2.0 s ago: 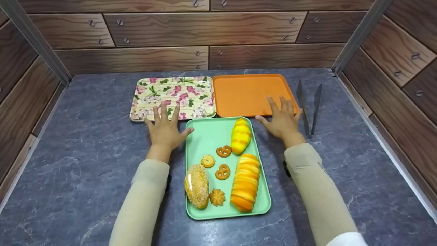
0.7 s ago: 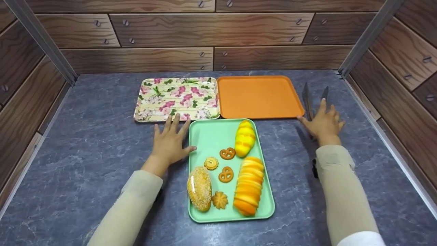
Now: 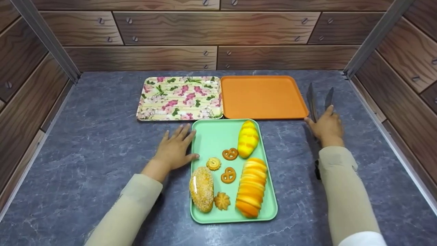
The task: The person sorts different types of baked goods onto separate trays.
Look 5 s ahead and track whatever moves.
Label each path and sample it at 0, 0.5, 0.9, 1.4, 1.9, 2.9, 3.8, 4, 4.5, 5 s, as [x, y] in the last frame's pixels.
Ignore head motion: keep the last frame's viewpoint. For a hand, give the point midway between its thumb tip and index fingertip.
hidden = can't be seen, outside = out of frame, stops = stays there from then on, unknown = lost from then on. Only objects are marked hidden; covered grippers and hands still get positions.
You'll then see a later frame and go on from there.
metal tongs: [320, 106] [319, 106] [320, 107] [321, 107] [323, 109] [332, 99] [309, 103] [304, 106] [291, 118] [285, 124]
right hand: [322, 115] [323, 116] [325, 119] [328, 121] [331, 124] [339, 116] [318, 118] [314, 121] [303, 130] [299, 136]

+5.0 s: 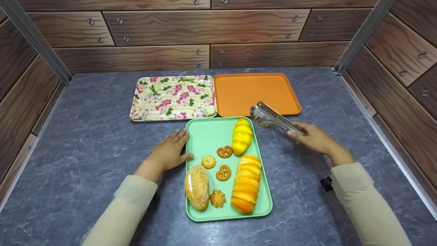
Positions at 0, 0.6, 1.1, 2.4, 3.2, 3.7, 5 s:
metal tongs: [277, 120] [271, 127] [267, 130] [265, 132] [267, 127] [272, 115] [299, 99]
small yellow striped croissant: [242, 136] [242, 136] [242, 136] [241, 136] [242, 132] [249, 117] [280, 98]
right hand: [292, 132] [287, 137] [284, 139] [283, 148] [285, 144] [289, 133] [311, 117]

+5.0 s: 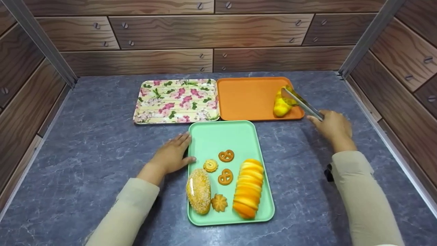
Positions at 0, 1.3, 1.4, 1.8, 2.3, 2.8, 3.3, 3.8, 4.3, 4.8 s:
metal tongs: [302, 104] [310, 102] [311, 101] [310, 101] [305, 105] [298, 110] [290, 116] [282, 131] [279, 147] [276, 157]
right hand: [315, 122] [321, 117] [322, 116] [320, 115] [317, 118] [311, 123] [305, 129] [297, 141] [296, 155] [295, 163]

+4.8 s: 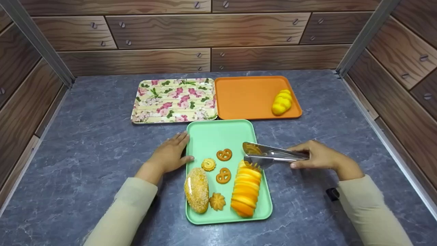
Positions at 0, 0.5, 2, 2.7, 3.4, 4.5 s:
metal tongs: [274, 155] [272, 158] [273, 149] [282, 132] [285, 109] [282, 96]
long ridged orange bread loaf: [246, 187] [246, 187] [247, 176] [250, 152] [252, 120] [256, 101]
right hand: [292, 161] [291, 166] [293, 157] [300, 142] [298, 125] [295, 111]

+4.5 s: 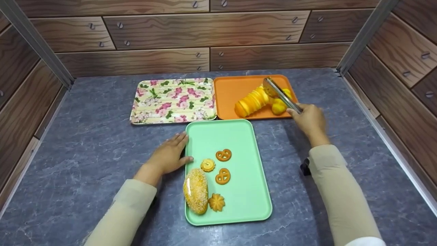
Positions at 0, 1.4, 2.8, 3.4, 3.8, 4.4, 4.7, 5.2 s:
metal tongs: [282, 96] [288, 94] [252, 123] [242, 138] [237, 152] [233, 168] [230, 170] [225, 169]
right hand: [294, 110] [299, 108] [268, 133] [259, 146] [254, 157] [251, 168] [249, 169] [244, 166]

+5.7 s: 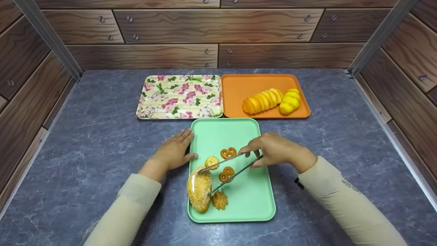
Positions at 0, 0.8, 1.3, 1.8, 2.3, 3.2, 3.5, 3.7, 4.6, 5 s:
metal tongs: [229, 169] [232, 167] [233, 167] [234, 167] [235, 166] [237, 156] [239, 150] [241, 148] [236, 162] [235, 162]
oval sesame bread roll: [199, 189] [199, 191] [200, 192] [200, 191] [201, 189] [202, 177] [203, 170] [207, 169] [204, 182] [204, 182]
right hand: [251, 165] [251, 164] [252, 164] [253, 164] [254, 163] [257, 156] [259, 151] [260, 150] [258, 160] [256, 158]

